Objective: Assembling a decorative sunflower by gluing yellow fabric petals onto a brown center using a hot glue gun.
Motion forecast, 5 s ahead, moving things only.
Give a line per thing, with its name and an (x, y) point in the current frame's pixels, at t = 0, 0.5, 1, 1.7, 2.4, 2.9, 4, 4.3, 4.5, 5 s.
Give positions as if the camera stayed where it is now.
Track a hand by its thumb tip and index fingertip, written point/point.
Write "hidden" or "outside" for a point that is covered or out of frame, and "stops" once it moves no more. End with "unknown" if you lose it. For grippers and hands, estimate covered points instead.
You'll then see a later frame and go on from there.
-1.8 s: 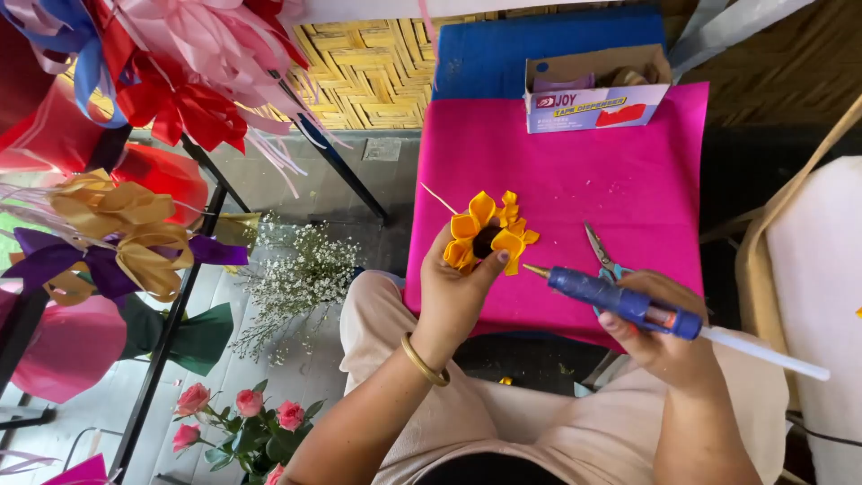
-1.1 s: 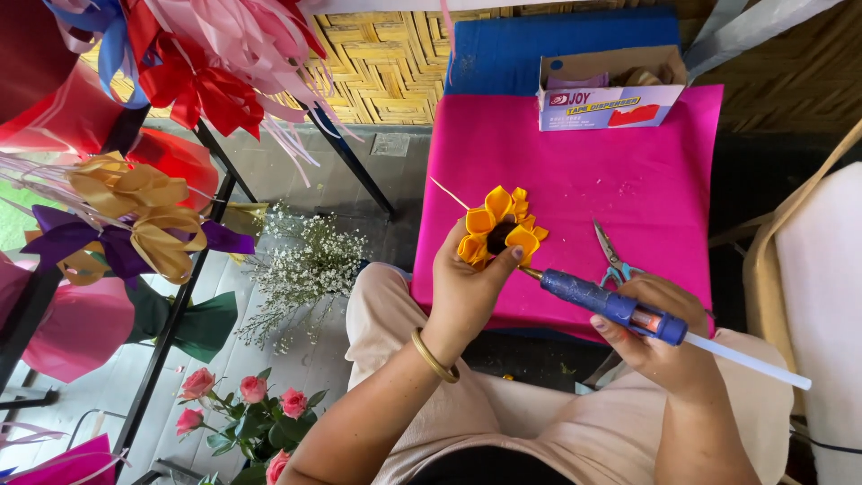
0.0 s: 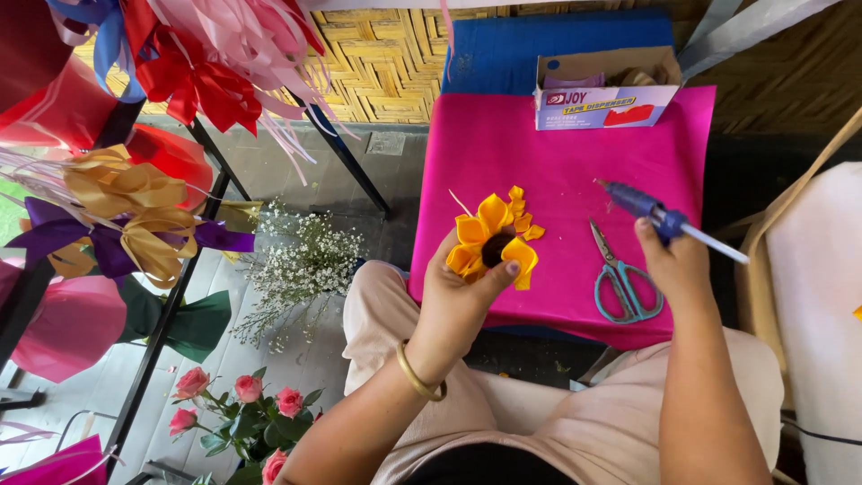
yellow fabric sunflower on a stick: (493, 247) (488, 285) (507, 325) (494, 335) (497, 334) (499, 332) (504, 323) (499, 324) (508, 323) (498, 326)
blue hot glue gun: (649, 212) (634, 220) stops
yellow fabric petal: (521, 259) (518, 303) (536, 344) (554, 305) (543, 317) (541, 319) (541, 316) (531, 301) (542, 304) (523, 296)
left hand: (516, 262)/(504, 227) (513, 308)/(504, 264) (529, 351)/(523, 306) (504, 352)/(503, 330) (515, 351)/(511, 324) (520, 350)/(516, 330) (512, 335)/(512, 317) (504, 338)/(507, 320) (466, 332)/(497, 365) (448, 312)/(490, 314)
right hand: (642, 221)/(650, 234) (631, 261)/(646, 273) (538, 332)/(544, 329) (571, 293)/(578, 296) (554, 300)/(553, 297) (553, 305)/(555, 298) (526, 337)/(547, 282) (528, 359)/(547, 285) (530, 344)/(534, 318) (515, 341)/(524, 318)

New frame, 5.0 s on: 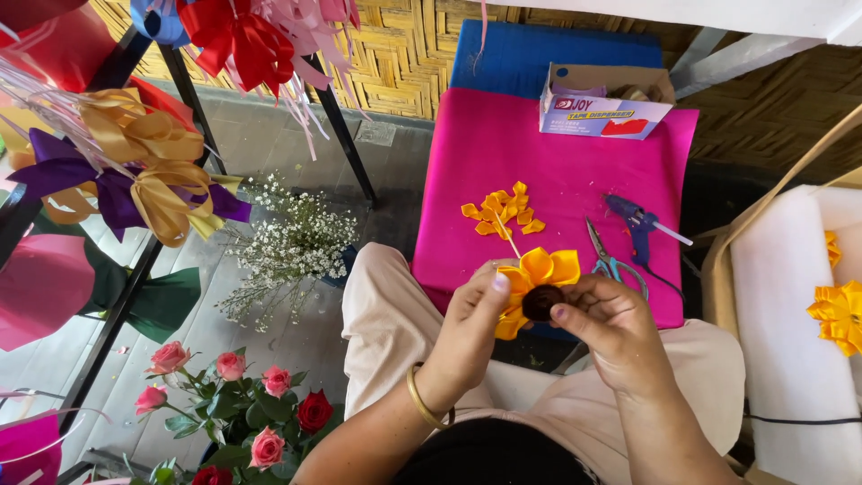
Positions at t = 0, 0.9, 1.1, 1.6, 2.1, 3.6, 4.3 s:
yellow fabric petal: (564, 267) (572, 283) (571, 284) (571, 289) (584, 274) hidden hidden
left hand: (501, 274)/(532, 282) (544, 309)/(519, 239) (544, 309)/(517, 238) (542, 308)/(511, 239) (495, 288)/(465, 226) (552, 302)/(535, 259) (539, 295)/(518, 252)
right hand: (549, 310)/(558, 289) (554, 315)/(551, 292) (554, 314)/(550, 289) (549, 314)/(546, 291) (565, 297)/(560, 275) (561, 302)/(551, 289) (561, 307)/(553, 265)

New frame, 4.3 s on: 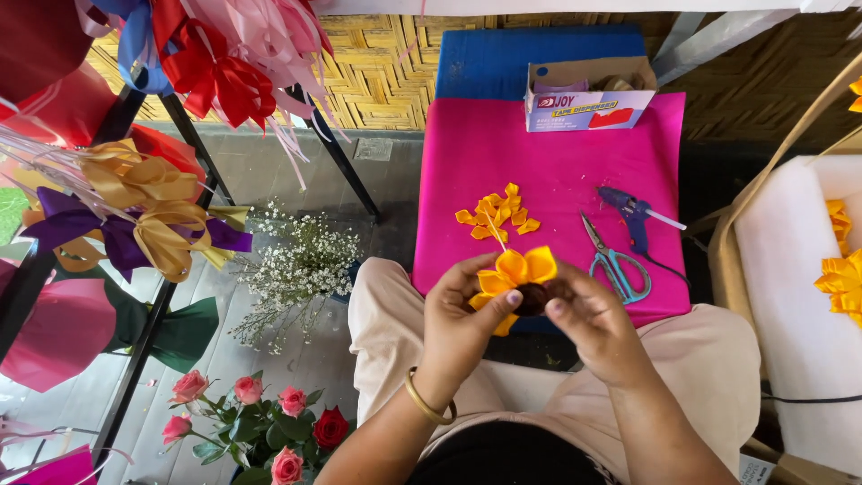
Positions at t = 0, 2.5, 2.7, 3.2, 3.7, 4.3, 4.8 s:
yellow fabric sunflower on a stick: (523, 288) (822, 365) (714, 348) (656, 345) (648, 347) (656, 347) (646, 348)
left hand: (525, 296)/(502, 256) (430, 348)/(425, 341) (454, 358)/(459, 351) (462, 365)/(463, 366) (487, 385)/(481, 309) (469, 342)/(497, 334) (449, 384)/(449, 336)
right hand: (549, 306)/(538, 265) (781, 311)/(784, 323) (708, 326)/(719, 338) (658, 325)/(677, 363) (654, 329)/(676, 362) (657, 328)/(681, 369) (652, 327)/(674, 365)

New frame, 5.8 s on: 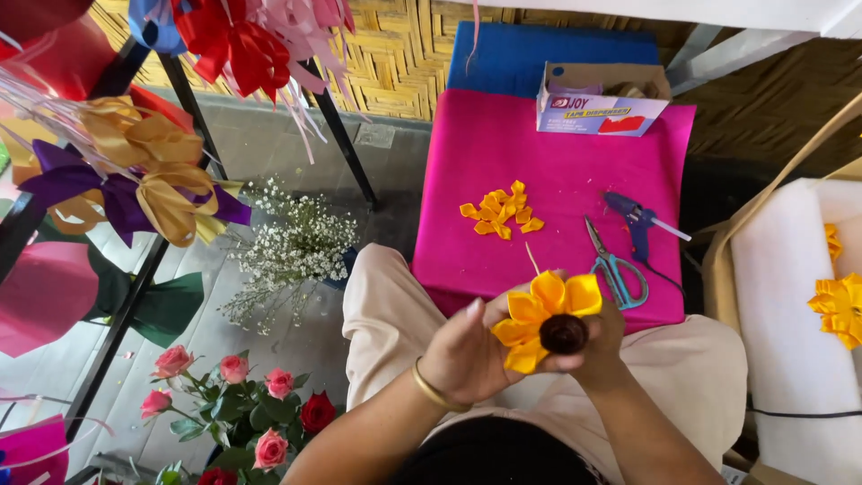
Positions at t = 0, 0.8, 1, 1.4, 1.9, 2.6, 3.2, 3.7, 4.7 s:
yellow fabric sunflower on a stick: (555, 325) (437, 238) (451, 242) (461, 240) (503, 234) (523, 215) (514, 201) stops
blue hot glue gun: (633, 216) (633, 216) (633, 216) (633, 216) (633, 216) (630, 216) (623, 267) (616, 262) (619, 260)
yellow fabric petal: (532, 225) (532, 225) (532, 225) (532, 226) (534, 265) (545, 235) (537, 216) stops
left hand: (478, 306)/(557, 281) (415, 241)/(431, 210) (424, 236)/(449, 214) (439, 234)/(462, 218) (518, 257)/(504, 215) (542, 237)/(525, 196) (531, 218)/(501, 172) (534, 216)/(504, 173) (531, 212)/(508, 180)
right hand: (576, 314)/(572, 309) (525, 320)/(530, 320) (541, 250)/(544, 258) (532, 232)/(538, 221) (539, 256)/(538, 238) (618, 229)/(640, 231) (603, 278)/(616, 274) (596, 273)/(618, 278) (597, 273)/(618, 278)

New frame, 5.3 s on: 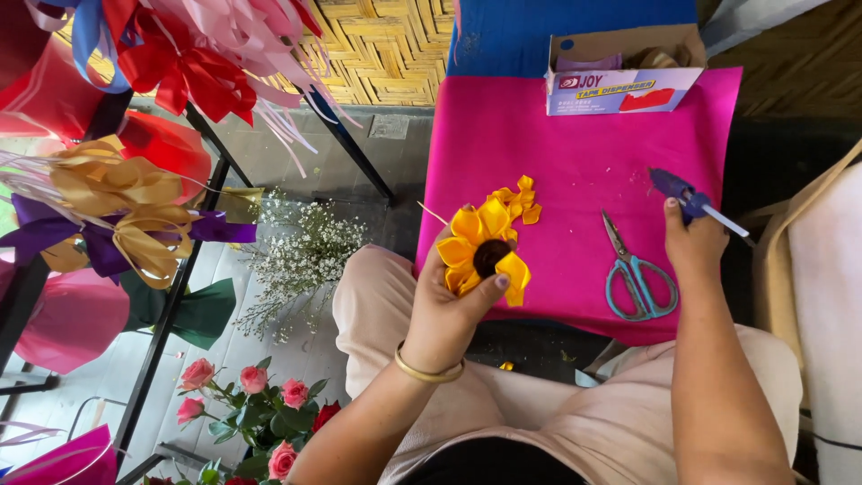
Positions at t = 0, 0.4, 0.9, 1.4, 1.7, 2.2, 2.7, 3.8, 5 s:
yellow fabric sunflower on a stick: (485, 252) (492, 273) (513, 317) (493, 330) (494, 333) (492, 333) (489, 332) (493, 318) (496, 337)
blue hot glue gun: (681, 195) (669, 207) stops
yellow fabric petal: (513, 276) (522, 300) (545, 340) (560, 308) (550, 312) (540, 316) (533, 317) (526, 291) hidden
left hand: (506, 275)/(489, 231) (513, 303)/(484, 233) (540, 345)/(523, 286) (506, 353)/(500, 323) (503, 357)/(499, 326) (504, 351)/(498, 322) (505, 345)/(497, 316) (478, 329)/(491, 326) (505, 344)/(483, 282)
right hand: (670, 200)/(682, 210) (648, 253)/(660, 265) (554, 329)/(561, 321) (590, 300)/(596, 300) (570, 299)/(578, 301) (554, 302)/(561, 306) (548, 304)/(555, 308) (552, 317)/(537, 290) (505, 342)/(514, 352)

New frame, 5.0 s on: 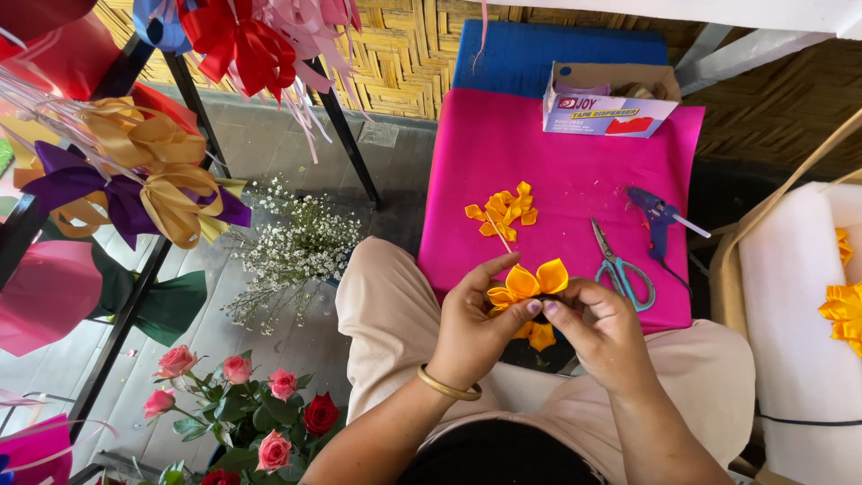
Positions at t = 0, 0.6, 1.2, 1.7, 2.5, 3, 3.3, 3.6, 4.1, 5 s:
yellow fabric sunflower on a stick: (533, 299) (534, 301) (535, 301) (526, 294) (556, 287) (557, 286) (534, 295) (520, 293) (464, 259) (462, 247)
yellow fabric petal: (509, 233) (509, 233) (509, 233) (509, 233) (509, 233) (509, 233) (509, 233) (509, 233) (509, 233) (525, 241)
left hand: (542, 304)/(520, 252) (542, 308)/(525, 266) (544, 311)/(525, 264) (531, 294)/(509, 249) (451, 261)/(453, 244) (503, 293)/(482, 232) (475, 280)/(525, 259) (482, 285)/(527, 270) (457, 262)/(466, 238) (470, 254)/(466, 233)
right hand: (543, 302)/(550, 312) (543, 305)/(549, 316) (547, 302)/(552, 317) (572, 304)/(553, 283) (578, 298)/(574, 300) (579, 296)/(575, 299) (554, 304)/(553, 311) (532, 305)/(541, 314) (566, 237)/(563, 251) (527, 249)/(529, 241)

